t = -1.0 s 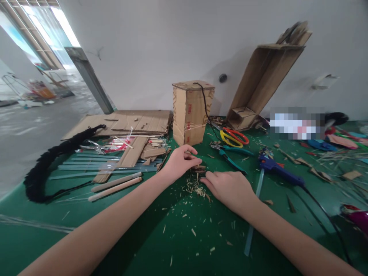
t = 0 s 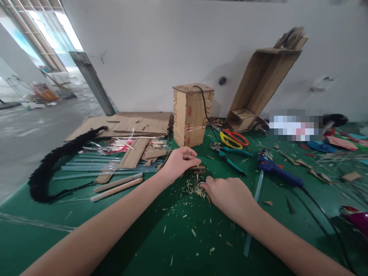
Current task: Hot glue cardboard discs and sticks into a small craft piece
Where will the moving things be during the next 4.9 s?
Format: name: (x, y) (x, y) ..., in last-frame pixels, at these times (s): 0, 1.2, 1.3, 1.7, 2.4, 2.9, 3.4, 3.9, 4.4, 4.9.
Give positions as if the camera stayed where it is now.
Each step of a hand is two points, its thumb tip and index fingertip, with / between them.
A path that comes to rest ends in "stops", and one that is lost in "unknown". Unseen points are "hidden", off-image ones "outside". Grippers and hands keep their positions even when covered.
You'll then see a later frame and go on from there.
right hand: (205, 184)/(213, 188) (205, 185)/(212, 190) (205, 183)/(213, 188) (204, 179)/(213, 184) (205, 183)/(213, 189) (206, 177)/(214, 182) (205, 175)/(213, 180) (206, 179)/(215, 183) stops

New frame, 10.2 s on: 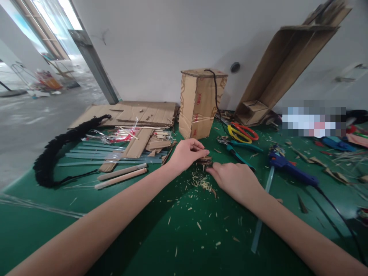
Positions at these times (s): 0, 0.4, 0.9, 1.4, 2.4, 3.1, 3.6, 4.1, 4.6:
cardboard discs on a wooden stick: (205, 160) (205, 159) (204, 159) (205, 159) (205, 159) (204, 153) (213, 150) (215, 156) (212, 156)
left hand: (209, 152)/(205, 150) (209, 152)/(205, 150) (209, 152)/(205, 149) (209, 152)/(206, 150) (208, 151)/(205, 149) (207, 144)/(205, 142) (209, 146)/(205, 142) (208, 158)/(204, 149) (206, 157)/(203, 151)
right hand: (211, 168)/(220, 173) (211, 167)/(219, 171) (211, 169)/(220, 173) (212, 167)/(219, 172) (211, 169)/(221, 174) (215, 167)/(222, 169) (227, 161)/(223, 162) (229, 156)/(225, 157) (227, 159)/(224, 159)

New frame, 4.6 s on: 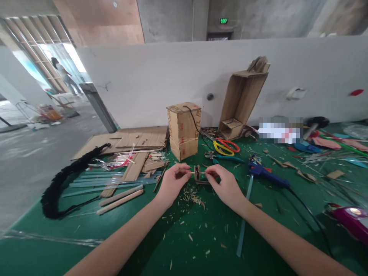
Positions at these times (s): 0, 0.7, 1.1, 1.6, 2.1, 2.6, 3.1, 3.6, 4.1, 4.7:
cardboard discs on a wooden stick: (197, 173) (198, 175) (197, 175) (197, 174) (196, 174) (188, 169) (191, 176) stops
small utility knife: (203, 182) (204, 183) (205, 183) (205, 183) (203, 183) (208, 174) (200, 180) (200, 183) stops
left hand: (192, 174)/(190, 169) (194, 176)/(196, 174) (194, 176)/(195, 177) (194, 175)/(196, 176) (191, 172)/(193, 175) (185, 167)/(185, 170) (192, 173)/(194, 176) stops
right hand: (208, 174)/(206, 175) (207, 175)/(206, 178) (207, 175)/(207, 175) (209, 174)/(206, 175) (208, 176)/(205, 177) (213, 176)/(211, 178) (205, 186)/(203, 186) (202, 185)/(207, 187) (201, 186)/(207, 187) (203, 187)/(209, 190)

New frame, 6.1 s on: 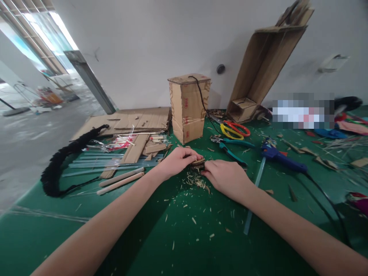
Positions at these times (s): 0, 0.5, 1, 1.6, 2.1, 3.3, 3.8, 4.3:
left hand: (198, 157)/(204, 160) (198, 157)/(203, 159) (198, 157)/(202, 160) (199, 158)/(198, 162) (200, 158)/(203, 161) (197, 159)/(202, 160) (194, 153)/(198, 155) (197, 154)/(199, 157)

